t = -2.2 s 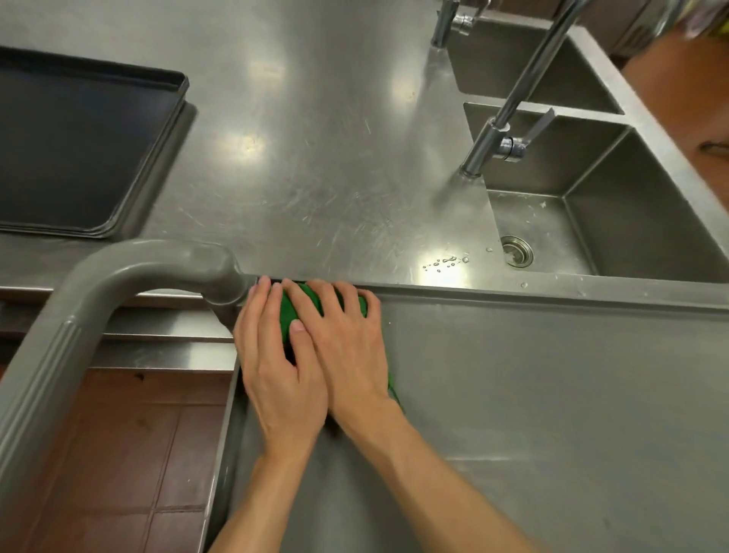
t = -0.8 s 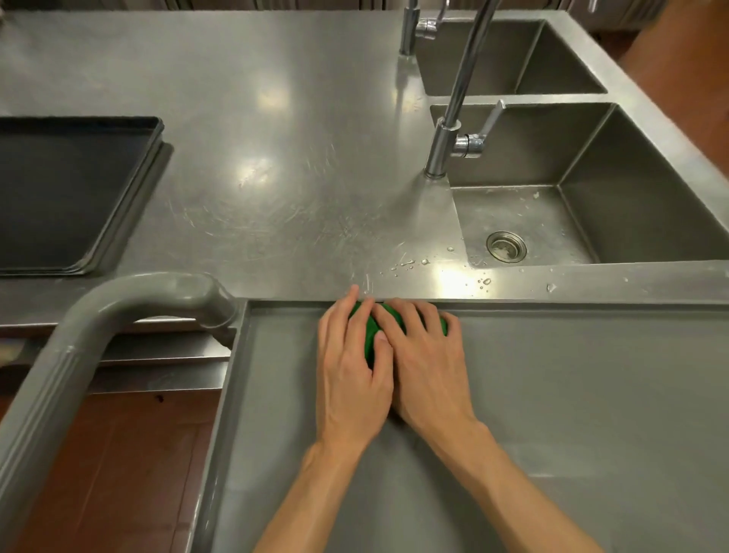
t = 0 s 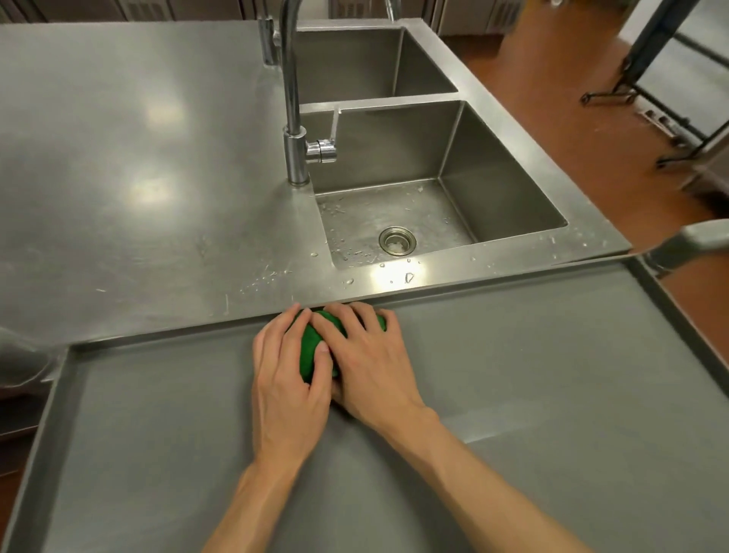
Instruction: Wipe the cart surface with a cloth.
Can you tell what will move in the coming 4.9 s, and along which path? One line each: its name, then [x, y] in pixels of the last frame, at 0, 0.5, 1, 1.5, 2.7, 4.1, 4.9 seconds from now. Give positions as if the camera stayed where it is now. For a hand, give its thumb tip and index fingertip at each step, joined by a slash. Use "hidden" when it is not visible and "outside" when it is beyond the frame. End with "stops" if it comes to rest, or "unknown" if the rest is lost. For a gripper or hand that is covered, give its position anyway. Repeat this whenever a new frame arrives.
green cloth: [320, 345] [436, 323] [537, 310] [631, 292] outside outside outside
left hand: [319, 342]/[307, 310] [447, 319]/[425, 289] [553, 303]/[529, 278] [637, 286]/[623, 262] outside outside outside
right hand: [321, 360]/[319, 320] [433, 332]/[427, 296] [539, 314]/[529, 282] [635, 298]/[627, 267] outside outside outside

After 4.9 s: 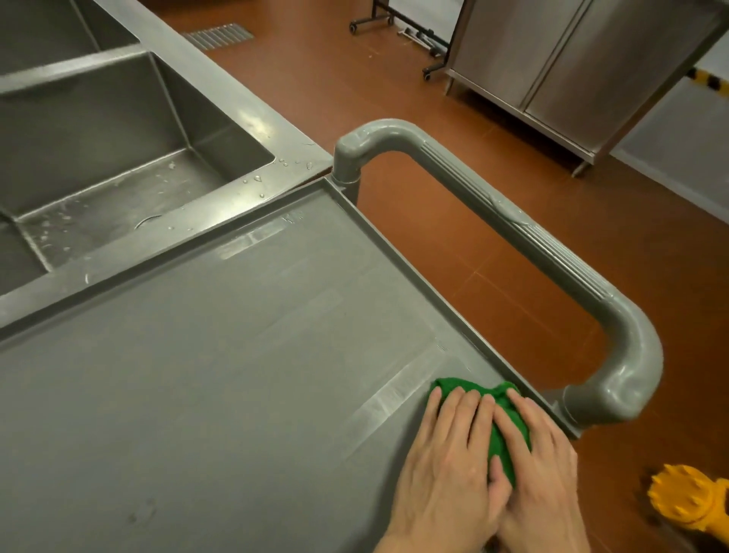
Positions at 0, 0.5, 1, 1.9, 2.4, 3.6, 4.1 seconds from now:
green cloth: [492, 424] [462, 405] [374, 430] [311, 462] [178, 534] outside outside
left hand: [496, 471]/[490, 411] [478, 481]/[470, 421] [377, 476]/[364, 416] [306, 504]/[291, 440] outside/[153, 509] unknown
right hand: [486, 464]/[491, 403] [462, 422]/[462, 390] [365, 451]/[370, 409] [305, 496]/[316, 430] outside/[178, 492] outside outside

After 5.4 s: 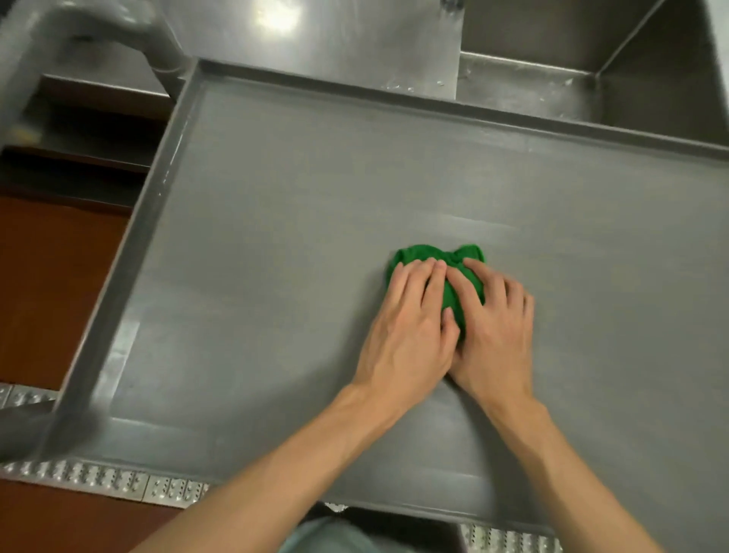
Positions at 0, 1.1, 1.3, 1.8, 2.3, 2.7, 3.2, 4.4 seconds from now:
green cloth: [444, 285] [526, 188] [549, 152] [480, 127] [280, 118] [185, 143] [269, 254] hidden
left hand: [441, 308]/[431, 267] [518, 184]/[512, 165] [539, 148]/[539, 128] [470, 121]/[472, 101] [269, 106]/[271, 85] [171, 137]/[171, 112] [262, 272]/[260, 242] unknown
right hand: [449, 311]/[451, 267] [520, 195]/[530, 164] [537, 162]/[549, 128] [471, 141]/[478, 108] [268, 125]/[285, 97] [180, 161]/[193, 129] [275, 278]/[276, 236] unknown

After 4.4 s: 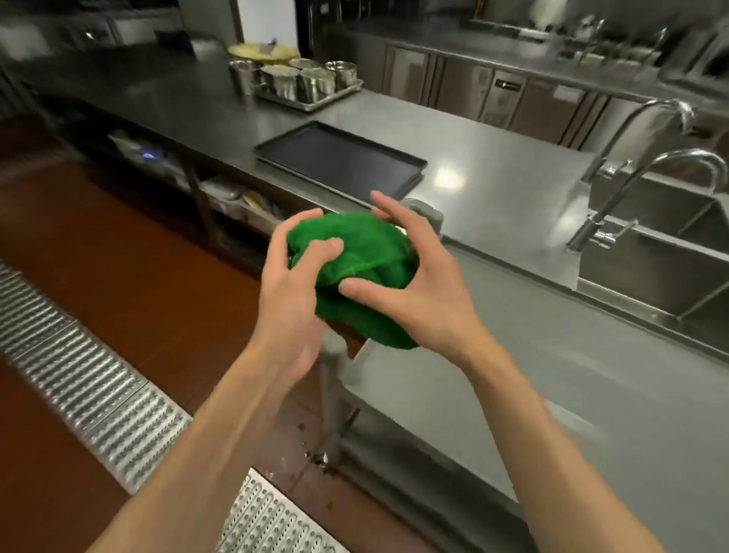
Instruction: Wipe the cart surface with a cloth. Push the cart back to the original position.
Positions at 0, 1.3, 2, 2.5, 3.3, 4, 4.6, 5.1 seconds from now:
green cloth: [355, 271] [61, 50] [162, 19] [195, 57] [217, 106] [223, 117] stops
left hand: [341, 244]/[329, 214] [43, 36]/[43, 28] [153, 7]/[161, 9] [193, 51]/[196, 53] [219, 106]/[224, 99] [213, 74]/[221, 73] outside outside
right hand: [344, 278]/[369, 202] [94, 41]/[97, 50] [182, 16]/[185, 23] [209, 52]/[208, 60] [224, 106]/[237, 103] [220, 80]/[234, 81] outside outside

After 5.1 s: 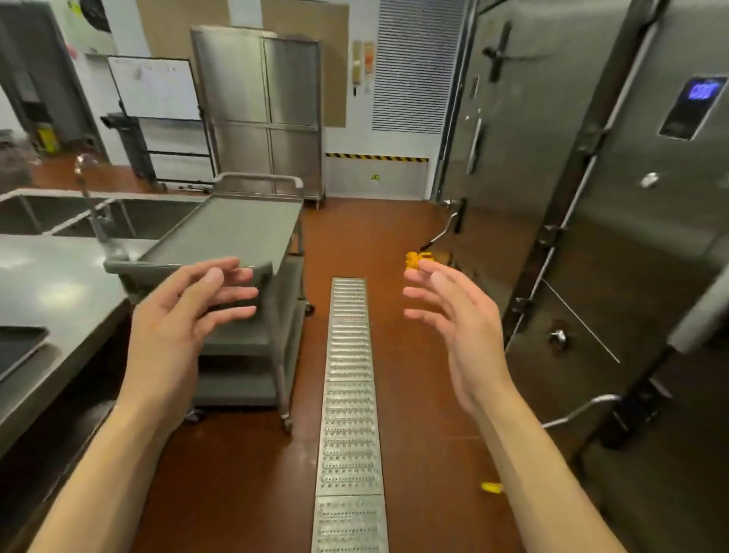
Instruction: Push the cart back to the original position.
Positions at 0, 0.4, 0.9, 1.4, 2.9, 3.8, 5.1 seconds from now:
gray plastic utility cart: [228, 251] [228, 251] [228, 251] [228, 251] [228, 251] [228, 251] [248, 259]
left hand: [223, 268]/[239, 261] [382, 176]/[386, 179] [412, 130]/[404, 136] [377, 114]/[372, 118] [261, 111]/[261, 111] [264, 121]/[261, 122] [282, 185]/[282, 187]
right hand: [435, 276]/[418, 265] [484, 195]/[472, 190] [475, 144]/[466, 141] [422, 117]/[416, 118] [259, 103]/[256, 103] [225, 116]/[226, 116] [264, 183]/[260, 186]

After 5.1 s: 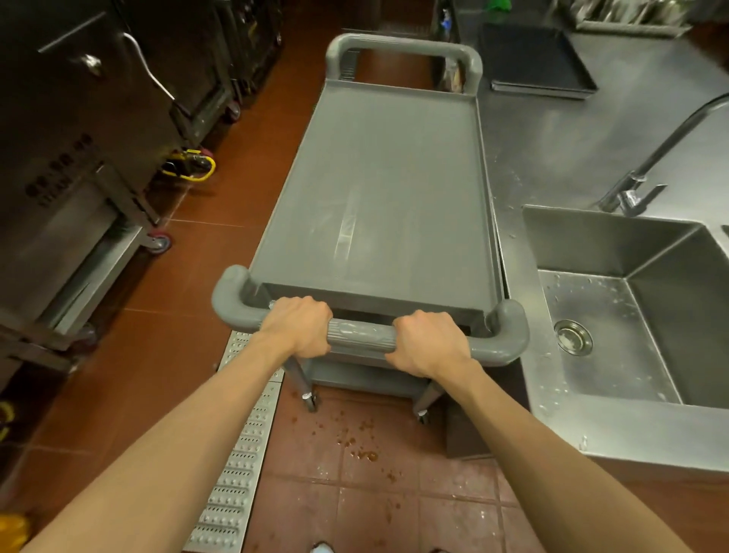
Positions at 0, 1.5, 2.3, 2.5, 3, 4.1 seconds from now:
gray plastic utility cart: [385, 205] [194, 171] [86, 146] [69, 144] [57, 139] [35, 137]
left hand: [323, 341]/[321, 333] [64, 292]/[76, 287] outside outside outside outside
right hand: [387, 346]/[402, 338] [121, 296]/[148, 289] outside/[24, 255] outside outside outside

